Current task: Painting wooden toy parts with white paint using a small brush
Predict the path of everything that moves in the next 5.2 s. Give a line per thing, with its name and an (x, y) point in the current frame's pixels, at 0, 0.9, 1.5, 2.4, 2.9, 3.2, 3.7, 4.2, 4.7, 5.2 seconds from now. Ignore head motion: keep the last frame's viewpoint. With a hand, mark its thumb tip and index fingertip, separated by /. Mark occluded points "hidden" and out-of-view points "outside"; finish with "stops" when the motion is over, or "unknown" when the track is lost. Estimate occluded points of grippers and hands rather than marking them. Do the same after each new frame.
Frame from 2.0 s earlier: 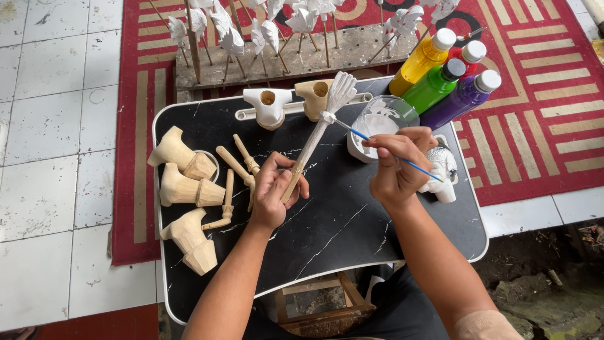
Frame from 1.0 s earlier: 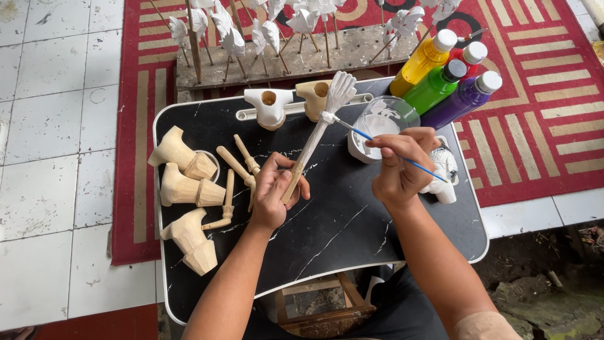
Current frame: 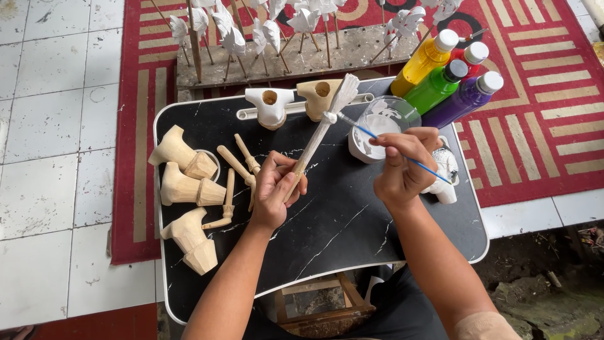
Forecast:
small blue paintbrush: (394, 148) (402, 139) (411, 130) (411, 135) (410, 133) (394, 148) (396, 146) (403, 144) (403, 142) (407, 138)
right hand: (391, 147)/(377, 140) (400, 137)/(386, 129) (410, 131)/(398, 120) (409, 135)/(396, 125) (410, 132)/(397, 123) (390, 143)/(376, 139) (392, 141)/(379, 136) (403, 142)/(388, 138) (403, 141)/(390, 135) (409, 136)/(394, 130)

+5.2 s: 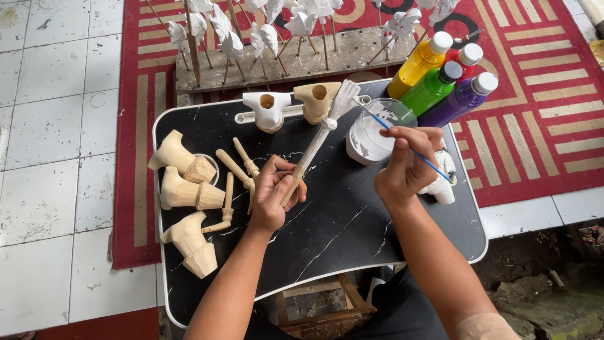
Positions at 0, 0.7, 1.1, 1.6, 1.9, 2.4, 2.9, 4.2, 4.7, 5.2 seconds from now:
small blue paintbrush: (403, 140) (417, 141) (440, 134) (424, 124) (408, 126) (405, 125) (449, 141) (396, 152) (409, 143) (388, 153)
left hand: (289, 177)/(297, 174) (291, 179)/(296, 172) (293, 179)/(294, 169) (294, 179)/(293, 167) (294, 180)/(293, 168) (294, 178)/(293, 167) (296, 178)/(294, 167) stops
right hand: (404, 138)/(390, 133) (421, 137)/(402, 136) (443, 125)/(424, 132) (407, 115)/(398, 127) (395, 117)/(393, 131) (395, 117)/(392, 130) (457, 139)/(438, 136) (399, 151)/(382, 143) (409, 142)/(398, 132) (386, 150)/(374, 142)

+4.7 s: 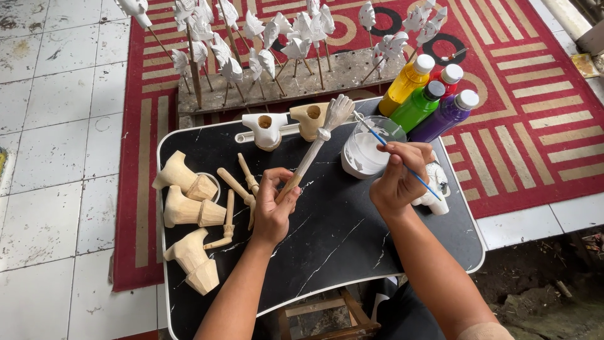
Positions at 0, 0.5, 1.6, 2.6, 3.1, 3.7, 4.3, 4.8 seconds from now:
small blue paintbrush: (397, 156) (378, 165) (397, 152) (392, 152) (397, 152) (392, 156) (400, 154) (405, 152)
right hand: (397, 155)/(387, 146) (376, 163)/(364, 156) (397, 152)/(386, 142) (389, 150)/(381, 143) (396, 149)/(384, 142) (392, 153)/(379, 149) (400, 153)/(386, 148) (404, 148)/(392, 145)

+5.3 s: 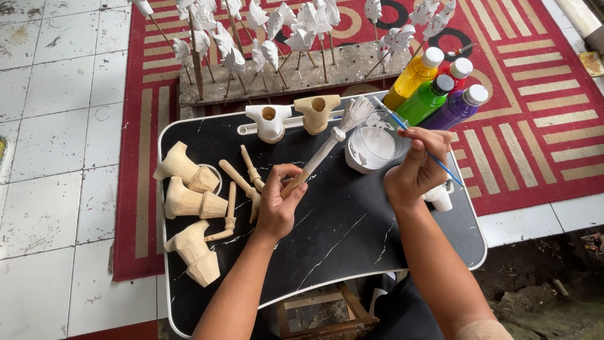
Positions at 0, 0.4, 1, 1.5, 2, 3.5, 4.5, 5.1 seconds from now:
white-painted wooden puppet arm: (327, 146) (328, 146) (327, 144) (328, 145) (328, 145) (326, 146) (305, 144) (298, 164)
small blue paintbrush: (418, 142) (419, 143) (397, 155) (399, 162) (407, 159) (412, 132) (407, 133) (405, 133)
left hand: (305, 186)/(302, 177) (305, 185)/(302, 176) (305, 185)/(302, 176) (306, 184)/(303, 176) (305, 185)/(303, 177) (297, 181)/(305, 163) (305, 179)/(305, 161) (305, 176)/(307, 169)
right hand: (419, 140)/(406, 134) (423, 143)/(406, 137) (396, 152)/(382, 147) (392, 157)/(379, 150) (400, 155)/(389, 145) (403, 123)/(393, 135) (400, 125)/(391, 137) (397, 124)/(390, 136)

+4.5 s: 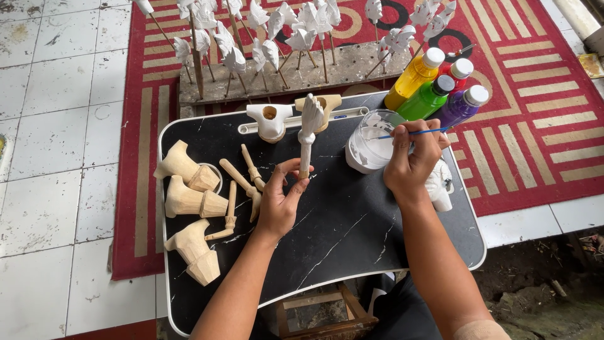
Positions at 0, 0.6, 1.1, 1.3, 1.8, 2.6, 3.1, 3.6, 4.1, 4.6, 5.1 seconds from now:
white-painted wooden puppet arm: (307, 144) (300, 164) (302, 164) (303, 168) (310, 171) (316, 170) (318, 169) (317, 168) (318, 167) (320, 168) (325, 157)
small blue paintbrush: (409, 133) (406, 134) (406, 133) (403, 133) (400, 133) (435, 139) (461, 133) (462, 140) (457, 151) (455, 163) (456, 147)
right hand: (402, 125)/(393, 137) (399, 125)/(391, 137) (396, 124)/(390, 136) (393, 124)/(389, 138) (389, 125)/(387, 138) (440, 130)/(421, 137) (464, 129)/(444, 127) (455, 136)/(436, 142) (448, 148)/(428, 154) (434, 165)/(411, 169) (465, 146)/(446, 148)

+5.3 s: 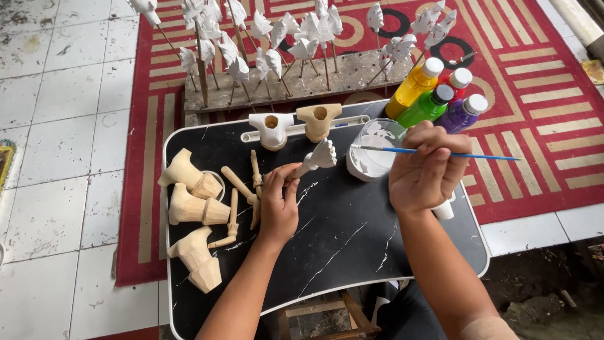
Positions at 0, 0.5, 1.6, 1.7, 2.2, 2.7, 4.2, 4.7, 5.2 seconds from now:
small blue paintbrush: (435, 153) (427, 158) (431, 163) (432, 161) (433, 165) (432, 158) (438, 169) (438, 168) (437, 164)
right hand: (451, 149)/(432, 155) (442, 157)/(421, 158) (442, 159)/(419, 165) (444, 159)/(420, 162) (442, 162)/(419, 167) (446, 156)/(421, 160) (446, 165)/(423, 173) (444, 166)/(420, 173) (452, 161)/(426, 166)

